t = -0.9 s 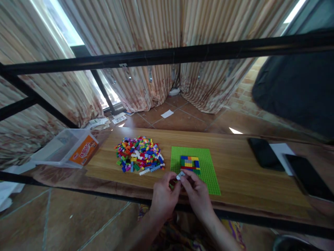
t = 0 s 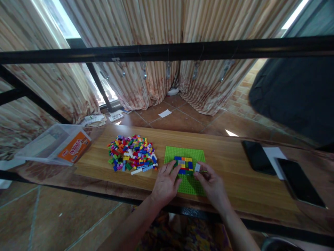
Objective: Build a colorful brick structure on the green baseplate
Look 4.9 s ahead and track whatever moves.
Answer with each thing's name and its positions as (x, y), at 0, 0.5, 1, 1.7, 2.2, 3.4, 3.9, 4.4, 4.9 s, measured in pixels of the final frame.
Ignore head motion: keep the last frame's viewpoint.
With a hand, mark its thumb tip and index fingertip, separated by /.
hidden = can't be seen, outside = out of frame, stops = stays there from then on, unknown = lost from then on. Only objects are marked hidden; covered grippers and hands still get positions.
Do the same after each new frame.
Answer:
small gray brick: (198, 167) (186, 164) (187, 163) (187, 163) (186, 164) (186, 164) (187, 169) stops
left hand: (180, 180)/(181, 167) (183, 180)/(184, 167) (183, 180)/(186, 167) (183, 180)/(186, 167) (183, 180)/(186, 168) (184, 179)/(187, 168) (172, 181)/(173, 167) (163, 186)/(166, 176) (163, 187)/(167, 177)
right hand: (195, 172)/(196, 164) (188, 167)/(187, 160) (188, 167)/(186, 161) (188, 167)/(186, 161) (187, 167)/(184, 164) (187, 160)/(187, 161) (198, 152)/(194, 150) (168, 156)/(174, 146) (168, 157)/(175, 147)

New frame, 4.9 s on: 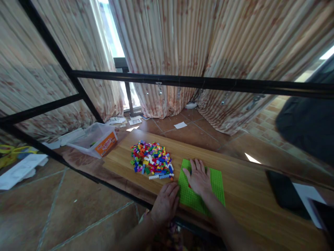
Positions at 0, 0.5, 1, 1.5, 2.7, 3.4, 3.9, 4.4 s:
left hand: (178, 197)/(182, 188) (176, 205)/(181, 192) (174, 205)/(180, 191) (177, 209)/(182, 194) (179, 207)/(183, 192) stops
right hand: (185, 169)/(192, 160) (187, 172)/(193, 164) (186, 171)/(192, 163) (191, 169)/(193, 163) (222, 154)/(209, 158) (214, 159)/(204, 167) (204, 159)/(197, 166) (197, 162)/(192, 169)

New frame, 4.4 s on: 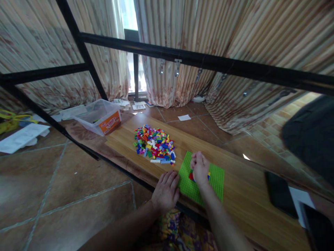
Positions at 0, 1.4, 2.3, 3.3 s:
left hand: (179, 190)/(182, 177) (200, 188)/(203, 179) (193, 192)/(197, 178) (173, 173)/(177, 164)
right hand: (202, 152)/(196, 159) (232, 185)/(225, 192) (222, 184)/(217, 186) (222, 185)/(218, 186)

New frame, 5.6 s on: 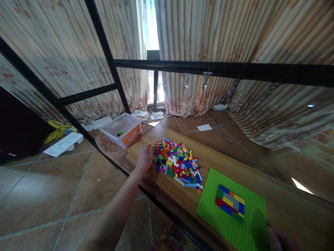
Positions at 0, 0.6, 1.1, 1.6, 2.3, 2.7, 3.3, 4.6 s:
long white brick: (180, 181) (180, 181) (180, 181) (180, 181) (180, 181) (180, 181) (182, 181) (235, 202)
left hand: (150, 149)/(152, 145) (154, 147)/(161, 143) (157, 149)/(162, 147) (166, 151)/(166, 149) (176, 163)/(179, 162) (179, 174)/(182, 175) (177, 180)/(181, 181) (238, 200)/(234, 207)

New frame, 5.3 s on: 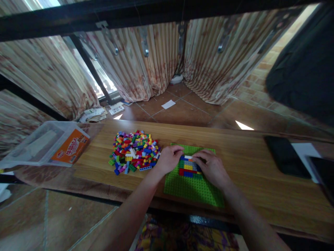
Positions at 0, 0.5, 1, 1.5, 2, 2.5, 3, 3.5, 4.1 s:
left hand: (182, 152)/(186, 151) (186, 154)/(188, 149) (185, 155)/(187, 150) (172, 158)/(175, 152) (178, 179)/(178, 164) (143, 180)/(147, 174) (131, 175)/(129, 167) (135, 173)/(133, 165) (179, 162)/(182, 153)
right hand: (193, 157)/(192, 160) (193, 158)/(192, 160) (193, 158)/(191, 160) (220, 160)/(215, 159) (213, 170)/(210, 165) stops

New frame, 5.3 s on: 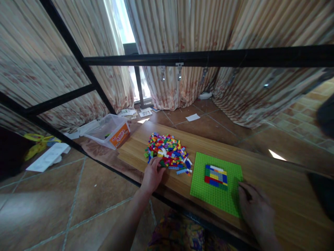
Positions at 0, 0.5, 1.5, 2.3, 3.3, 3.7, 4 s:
small dark blue brick: hidden hidden hidden (196, 161) (232, 175) (213, 178) (190, 174)
left hand: (163, 168)/(163, 159) (163, 161)/(164, 155) (175, 155)/(177, 150) (194, 163)/(198, 159) (223, 175)/(225, 172) (188, 180)/(192, 177) (174, 177)/(178, 173)
right hand: (240, 189)/(239, 184) (240, 189)/(239, 184) (241, 188)/(239, 184) (240, 187)/(237, 182) (233, 180)/(230, 172) (214, 182)/(212, 175) (191, 178)/(188, 171)

